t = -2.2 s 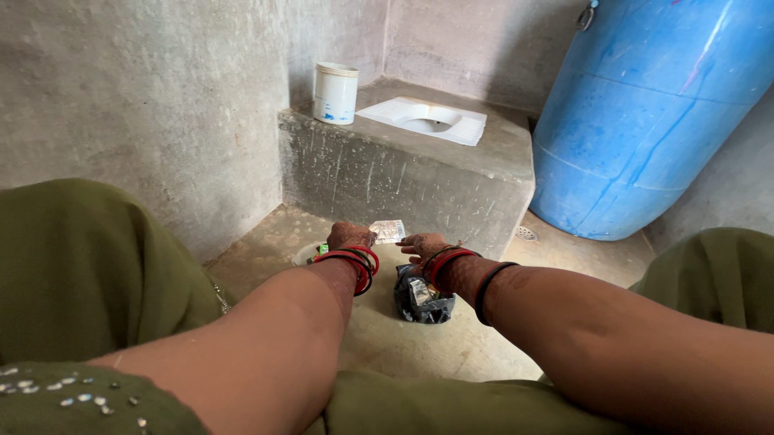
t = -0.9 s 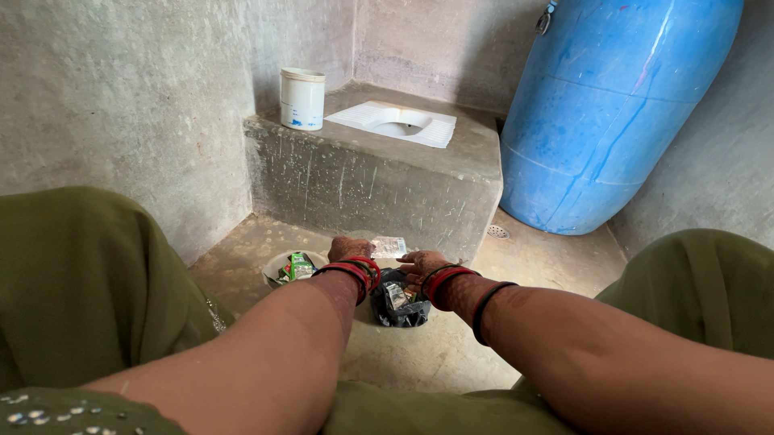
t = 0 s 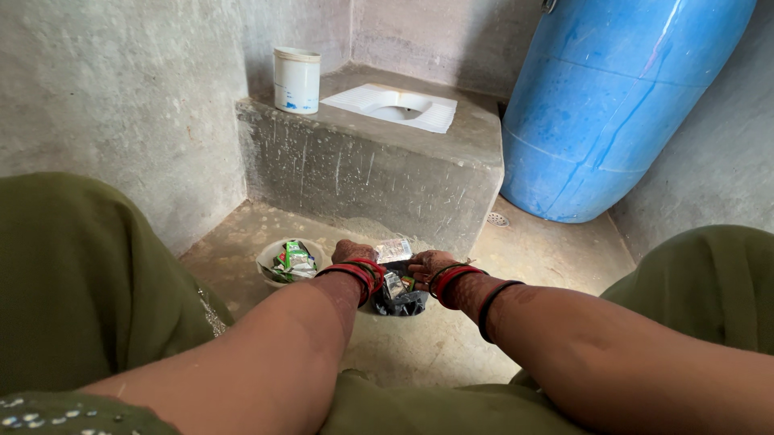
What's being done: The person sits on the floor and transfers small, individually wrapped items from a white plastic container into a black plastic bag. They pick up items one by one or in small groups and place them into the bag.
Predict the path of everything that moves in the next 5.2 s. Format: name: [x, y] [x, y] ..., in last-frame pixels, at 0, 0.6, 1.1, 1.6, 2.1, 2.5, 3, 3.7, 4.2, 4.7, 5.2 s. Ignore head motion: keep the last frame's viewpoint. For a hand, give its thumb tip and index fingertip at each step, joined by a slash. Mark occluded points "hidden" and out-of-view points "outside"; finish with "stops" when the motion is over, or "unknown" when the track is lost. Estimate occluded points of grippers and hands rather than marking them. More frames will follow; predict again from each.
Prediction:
left hand: [378, 246]/[370, 256] [379, 281]/[373, 278] [372, 288]/[374, 283] [371, 287]/[370, 283] [384, 272]/[380, 274] [381, 258]/[376, 261] [387, 253]/[389, 240] [381, 253]/[371, 216] [363, 259]/[348, 218] [334, 260]/[319, 227] [312, 263]/[299, 243]
right hand: [421, 257]/[411, 258] [424, 263]/[414, 261] [419, 254]/[409, 258] [416, 254]/[406, 262] [413, 251]/[402, 261] [404, 250]/[399, 257] [396, 253]/[394, 250] [385, 252]/[393, 222] [367, 255]/[375, 222] [341, 258]/[350, 225] [323, 260]/[327, 228]

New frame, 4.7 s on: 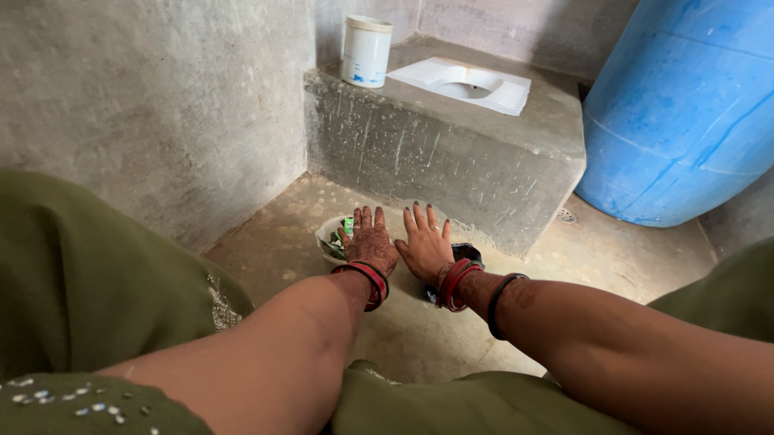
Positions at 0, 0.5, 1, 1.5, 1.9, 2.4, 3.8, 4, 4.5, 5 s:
small silver and pinkish sachet: [359, 237] [359, 237] [359, 237] [359, 237] [359, 237] [364, 233] [390, 220] [395, 221] [407, 219] [419, 216]
left hand: [390, 243]/[377, 207] [366, 243]/[355, 221] [356, 246]/[343, 229] [359, 246]/[351, 234] [358, 246]/[348, 230] [367, 239]/[347, 219] [386, 230]/[381, 204] [390, 231]/[388, 206] [400, 228]/[396, 210] [414, 227]/[412, 210]
right hand: [397, 242]/[409, 209] [378, 241]/[384, 209] [371, 243]/[375, 233] [367, 246]/[369, 243] [371, 253]/[369, 250] [372, 232]/[374, 242] [402, 227]/[399, 226] [409, 227]/[402, 227] [422, 229]/[415, 230] [428, 228]/[424, 228]

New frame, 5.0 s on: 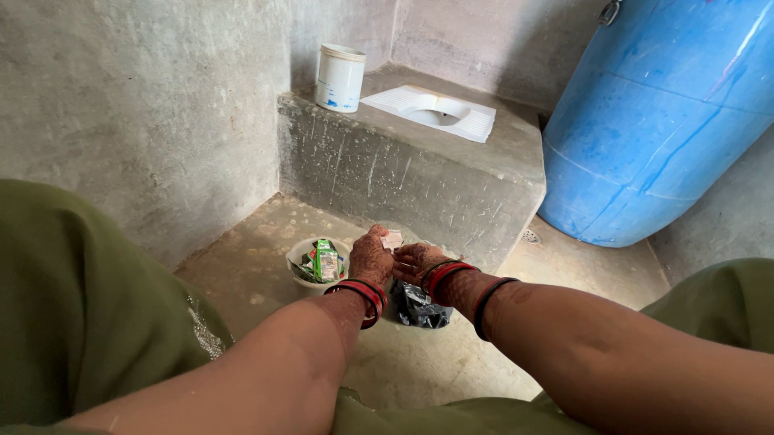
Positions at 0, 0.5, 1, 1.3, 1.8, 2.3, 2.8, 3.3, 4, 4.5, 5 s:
small silver and pinkish sachet: [391, 239] [400, 240] [403, 243] [411, 246] [421, 253] [432, 257] [439, 263] [439, 268] [428, 275] hidden hidden
left hand: [387, 250]/[385, 233] [392, 249]/[391, 240] [393, 253]/[393, 243] [399, 256]/[397, 251] [411, 264]/[409, 255] [423, 270]/[417, 261] [438, 282]/[427, 267] [436, 286]/[428, 271] [433, 304]/[424, 295] [429, 306]/[422, 276] [429, 301]/[423, 267]
right hand: [401, 251]/[397, 251] [410, 253]/[403, 254] [412, 255]/[406, 257] [419, 258]/[411, 261] [426, 265]/[421, 265] [436, 271]/[431, 274] [444, 278]/[439, 278] [445, 283]/[442, 283] [435, 303]/[439, 304] [446, 306]/[443, 298] [430, 282]/[433, 273]

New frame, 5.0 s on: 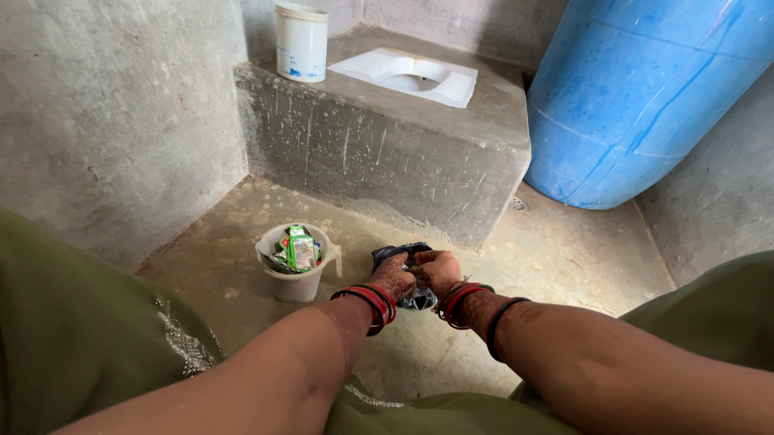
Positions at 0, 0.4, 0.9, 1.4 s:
left hand: [411, 290]/[404, 253] [402, 272]/[401, 239] [387, 261]/[383, 228] [382, 251]/[361, 221]
right hand: [413, 267]/[416, 257] [410, 264]/[419, 244] [395, 255]/[403, 229] [383, 244]/[399, 218]

